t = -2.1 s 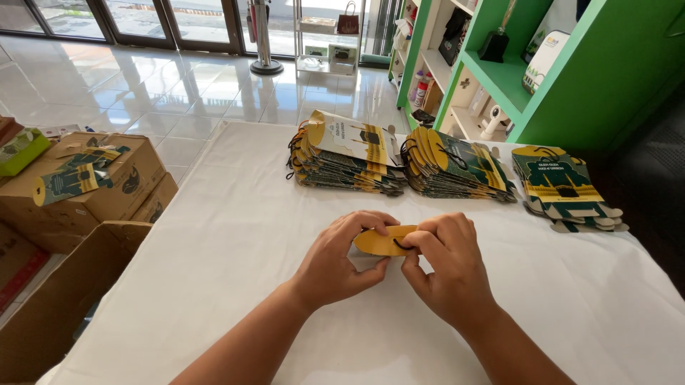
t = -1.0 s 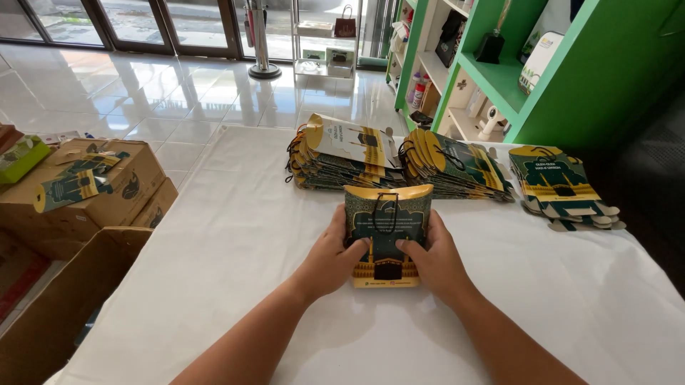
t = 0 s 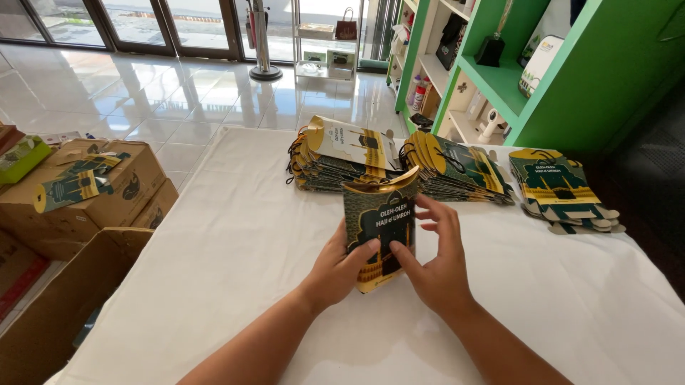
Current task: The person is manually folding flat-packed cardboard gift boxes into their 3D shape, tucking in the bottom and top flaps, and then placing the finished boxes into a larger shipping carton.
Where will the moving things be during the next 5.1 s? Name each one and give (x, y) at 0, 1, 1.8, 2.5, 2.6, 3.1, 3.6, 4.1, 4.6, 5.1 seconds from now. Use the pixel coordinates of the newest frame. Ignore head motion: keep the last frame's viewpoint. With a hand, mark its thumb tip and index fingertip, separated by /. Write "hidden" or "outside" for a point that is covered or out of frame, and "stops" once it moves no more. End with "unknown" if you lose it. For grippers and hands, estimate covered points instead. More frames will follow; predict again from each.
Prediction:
green and yellow gift box: (380, 230) (316, 193) (93, 298) hidden hidden hidden hidden hidden hidden hidden
green and yellow gift box: (553, 181) (553, 181) (553, 181) (553, 181) (553, 181) (565, 166) (522, 108) (387, 219) (381, 210) (385, 203)
left hand: (383, 241)/(375, 212) (316, 227)/(304, 205) (59, 225)/(21, 237) (399, 266)/(394, 246) (403, 266)/(397, 241) (400, 260)/(392, 242) (379, 217)/(381, 216) (359, 233)/(360, 234) (331, 202)/(335, 215) (363, 206)/(369, 204)
right hand: (395, 244)/(420, 196) (403, 242)/(386, 247) (399, 247)/(394, 252) (490, 191)/(498, 202) (528, 185)/(541, 188) (563, 184)/(563, 192) (524, 168)/(540, 154) (404, 220)/(414, 215) (417, 219)/(407, 210) (415, 206)/(399, 204)

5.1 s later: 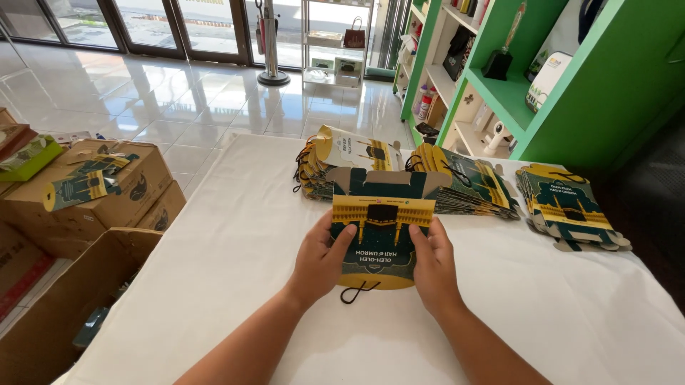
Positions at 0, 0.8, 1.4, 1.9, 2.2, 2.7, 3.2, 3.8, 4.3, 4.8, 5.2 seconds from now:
green and yellow gift box: (380, 230) (386, 238) (381, 245) (375, 236) (389, 239) (388, 249) (392, 256) (390, 255) (378, 247) (389, 244) (385, 244)
left hand: (360, 223)/(366, 221) (374, 241)/(365, 216) (390, 274)/(371, 205) (387, 264)/(347, 197) (395, 287)/(364, 209) (380, 261)/(374, 228) (370, 249)/(380, 239) (358, 239)/(373, 235) (365, 248)/(382, 231) (383, 258)/(393, 243) (384, 264)/(390, 249)
right hand: (413, 225)/(397, 222) (409, 235)/(399, 217) (398, 259)/(388, 209) (417, 249)/(417, 198) (405, 249)/(409, 220) (403, 245)/(400, 221) (401, 252)/(393, 244) (421, 241)/(416, 242) (394, 272)/(394, 246) (405, 254)/(428, 231) (405, 257)/(403, 235)

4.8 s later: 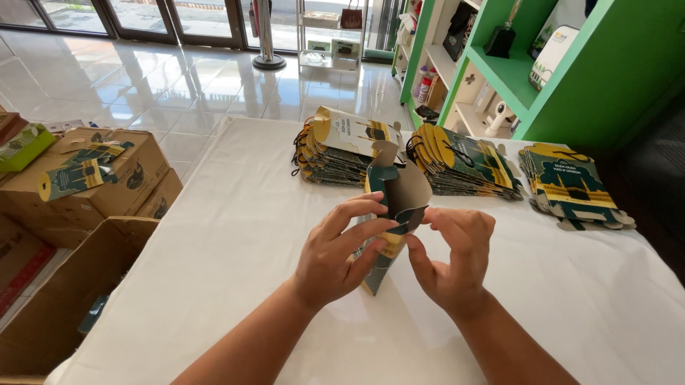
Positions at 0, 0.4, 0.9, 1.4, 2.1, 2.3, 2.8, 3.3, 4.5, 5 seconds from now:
green and yellow gift box: (390, 225) (388, 225) (389, 224) (389, 223) (380, 217) (391, 208) (394, 220) (393, 216) (390, 224) (389, 210)
left hand: (383, 241)/(393, 225) (385, 246)/(391, 231) (381, 241)/(382, 235) (380, 238)/(380, 233) (349, 217)/(342, 173) (373, 229)/(366, 188) (400, 256)/(393, 211) (404, 258)/(411, 228) (397, 258)/(393, 238) (384, 237)/(364, 216)
right hand: (406, 237)/(429, 212) (406, 239)/(403, 217) (405, 239)/(402, 231) (395, 238)/(395, 230) (403, 228)/(420, 214) (433, 203)/(434, 186) (403, 238)/(404, 212) (401, 238)/(411, 229) (407, 240)/(406, 234) (430, 275)/(413, 214)

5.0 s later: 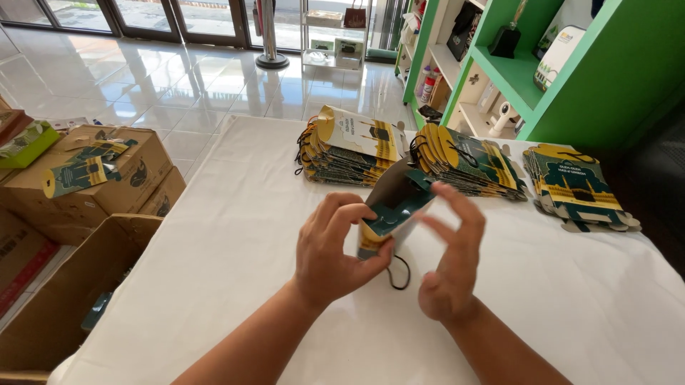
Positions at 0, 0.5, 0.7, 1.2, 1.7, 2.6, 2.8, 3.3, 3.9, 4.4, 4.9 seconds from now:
green and yellow gift box: (394, 211) (398, 212) (402, 224) (399, 221) (399, 222) (400, 220) (395, 211) (384, 216) (381, 215) (376, 201) (390, 198)
left hand: (388, 237)/(369, 216) (372, 228)/(376, 204) (379, 238)/(391, 217) (387, 246)/(367, 237) (385, 246)/(367, 237) (384, 240)/(364, 237) (378, 226)/(354, 222) (380, 232)/(390, 210) (389, 233)/(389, 221) (385, 222)/(381, 207) (367, 217)/(365, 188)
right hand: (435, 276)/(418, 214) (430, 212)/(425, 211) (395, 233)/(402, 229) (399, 222)/(404, 225) (400, 222)/(406, 229) (402, 227)/(401, 218) (434, 219)/(411, 195) (397, 229)/(396, 206) (396, 227)/(398, 211) (394, 225)/(396, 201) (418, 215)/(421, 193)

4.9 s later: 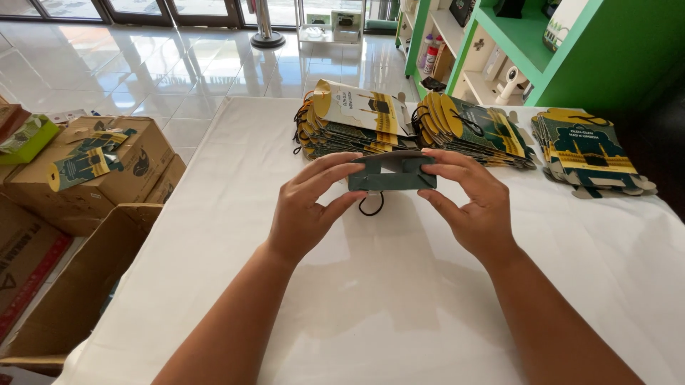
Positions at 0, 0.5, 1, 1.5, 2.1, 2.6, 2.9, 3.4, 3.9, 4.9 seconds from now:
green and yellow gift box: (391, 173) (390, 182) (387, 189) (402, 212) (386, 193) (388, 201) (390, 200) (394, 208) (380, 179) (397, 201)
left hand: (367, 195)/(363, 164) (362, 186)/(344, 165) (408, 241)/(386, 176) (408, 261)/(416, 222) (406, 239)/(384, 188) (399, 244)/(389, 215) (398, 242)/(387, 212) (398, 249)/(398, 223) (403, 230)/(370, 172) (398, 242)/(376, 194)
right hand: (420, 190)/(423, 167) (402, 213)/(422, 164) (377, 233)/(404, 187) (434, 197)/(427, 178) (407, 206)/(411, 164) (399, 208)/(407, 184) (409, 197)/(418, 180) (417, 196)/(432, 179) (388, 215)/(419, 162) (415, 229)/(426, 183)

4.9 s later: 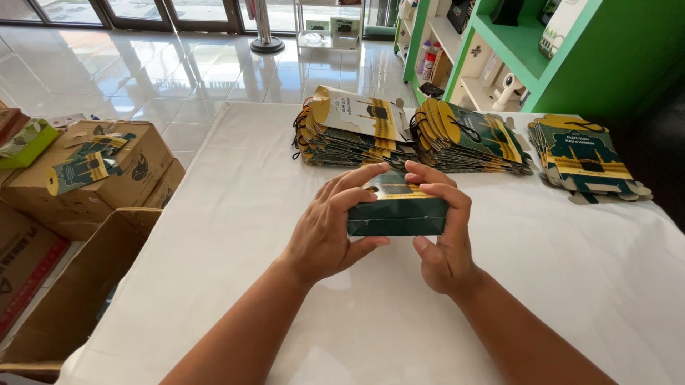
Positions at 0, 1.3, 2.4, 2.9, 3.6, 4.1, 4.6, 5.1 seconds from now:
green and yellow gift box: (395, 205) (384, 179) (380, 203) (384, 205) (386, 209) stops
left hand: (396, 246)/(374, 199) (375, 203)/(352, 167) (390, 242)/(361, 158) (393, 244)/(370, 163) (391, 238)/(367, 167) (395, 244)/(368, 166) (388, 228)/(378, 195) (369, 210)/(368, 200)
right hand: (412, 233)/(424, 188) (406, 227)/(427, 198) (378, 238)/(400, 176) (412, 223)/(397, 212) (448, 125)/(450, 132) (416, 209)/(423, 174) (403, 216)/(409, 180) (407, 213)/(407, 184)

